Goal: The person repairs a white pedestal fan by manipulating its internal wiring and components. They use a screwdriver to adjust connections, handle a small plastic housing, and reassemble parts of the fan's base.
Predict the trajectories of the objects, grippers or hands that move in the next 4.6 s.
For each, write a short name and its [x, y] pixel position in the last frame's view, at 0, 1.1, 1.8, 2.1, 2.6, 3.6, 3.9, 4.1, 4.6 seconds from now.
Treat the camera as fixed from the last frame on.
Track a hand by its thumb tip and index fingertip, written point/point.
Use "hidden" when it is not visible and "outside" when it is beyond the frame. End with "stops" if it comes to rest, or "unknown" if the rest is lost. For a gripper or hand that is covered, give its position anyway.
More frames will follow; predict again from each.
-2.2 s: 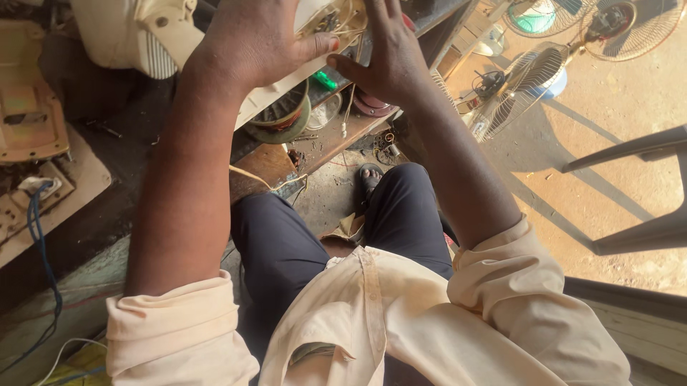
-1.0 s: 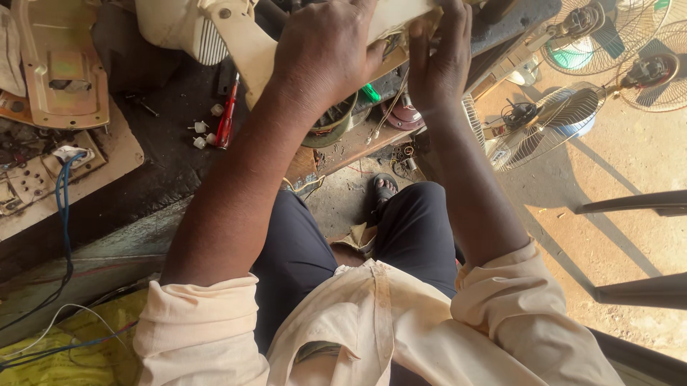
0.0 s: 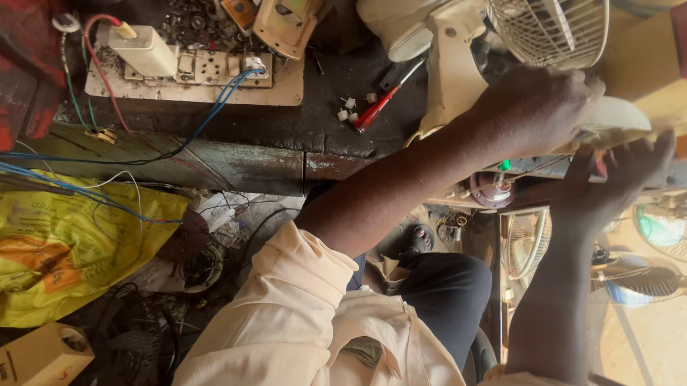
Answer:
gold metal base plate: [288, 21] outside [201, 7] [306, 81] [484, 242] [546, 246] [531, 244] [513, 253] [498, 288]
white fan with open base: [462, 75] [579, 193] stops
left hand: [578, 127]/[579, 94] [270, 17]/[251, 12] [158, 16]/outside [254, 172]/[272, 148] [419, 295]/[441, 293] [415, 268]/[421, 272] [432, 275]/[437, 271] [455, 288]/[458, 278] [463, 271]/[475, 270]
right hand: [588, 164]/[659, 139] [410, 273]/[411, 261] [407, 276]/[409, 266] [413, 271]/[414, 260] [446, 310]/[451, 281] [560, 271]/[555, 251] [540, 270]/[531, 262] [507, 286]/[505, 275] [511, 325]/[542, 278]

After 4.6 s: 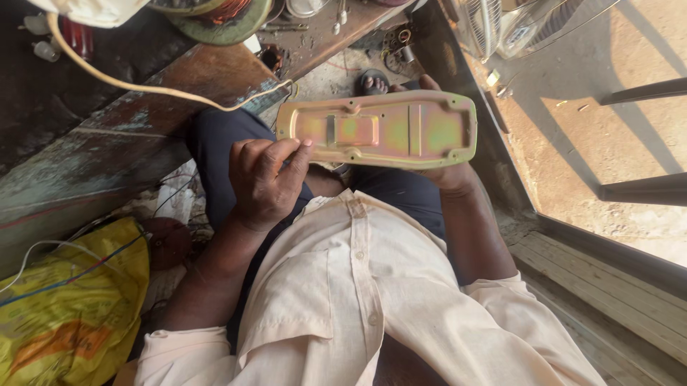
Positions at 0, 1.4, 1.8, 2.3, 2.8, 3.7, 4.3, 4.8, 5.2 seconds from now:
gold metal base plate: [376, 130] [338, 77] [293, 17] [269, 5] outside outside outside outside outside
left hand: [308, 148]/[312, 141] [230, 96]/[220, 81] [139, 47]/[123, 42] [122, 48]/[103, 36] [131, 48]/[107, 37] [113, 33]/[89, 18] [87, 14]/outside [66, 5]/outside [71, 6]/[51, 1]
right hand: [403, 164]/[424, 76] [420, 75]/[428, 60] outside outside outside outside outside unknown

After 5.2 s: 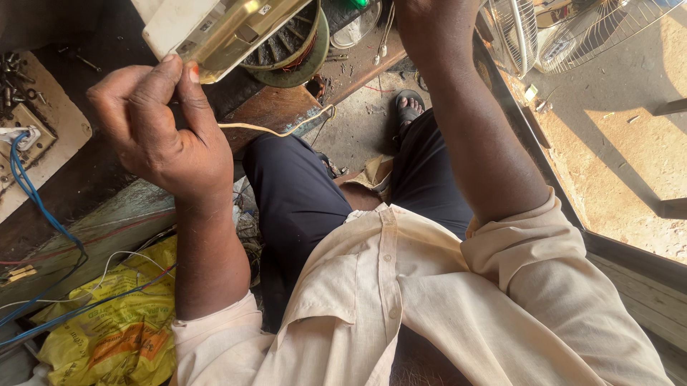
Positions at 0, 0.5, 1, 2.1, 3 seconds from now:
gold metal base plate: [255, 26] [359, 102] [359, 130] [359, 175] [361, 173]
left hand: [187, 63]/[177, 61] [262, 152]/[252, 151] [269, 162]/[261, 159] [305, 191]/[304, 184] [308, 190]/[307, 185]

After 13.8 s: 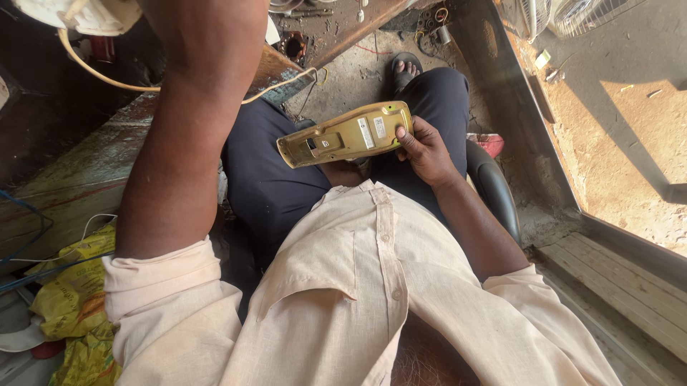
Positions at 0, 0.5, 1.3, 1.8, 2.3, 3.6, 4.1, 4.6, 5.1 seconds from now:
gold metal base plate: [346, 135] [346, 136] outside outside outside stops
right hand: [400, 129]/[393, 132] [401, 129]/[394, 133] [534, 73]/[535, 54] outside outside outside outside outside outside

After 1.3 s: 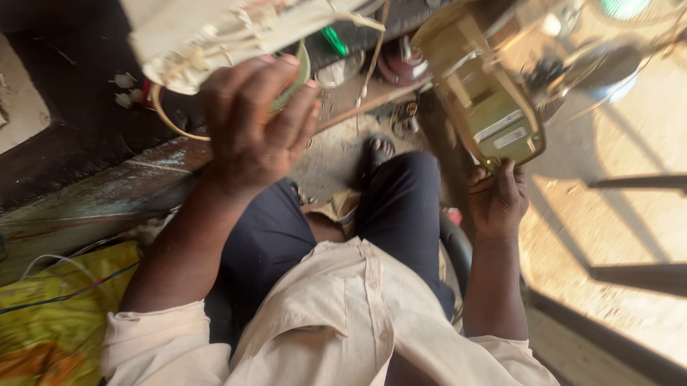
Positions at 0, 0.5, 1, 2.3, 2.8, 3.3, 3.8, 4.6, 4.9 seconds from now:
gold metal base plate: [480, 91] outside outside outside outside outside outside outside hidden
white fan with open base: [220, 27] outside outside stops
left hand: [316, 96]/[312, 70] [232, 64]/outside [169, 96]/[55, 20] [184, 98]/[146, 46] [185, 98]/[153, 57] [190, 100]/[156, 60] [188, 101]/[157, 59] [169, 123]/[86, 30] [199, 76]/outside
right hand: [507, 161]/[507, 147] [430, 8]/outside [373, 1]/[391, 24] [331, 13]/outside [329, 13]/[327, 5] outside [348, 18]/outside [356, 85]/[368, 73] [384, 126]/[398, 112]

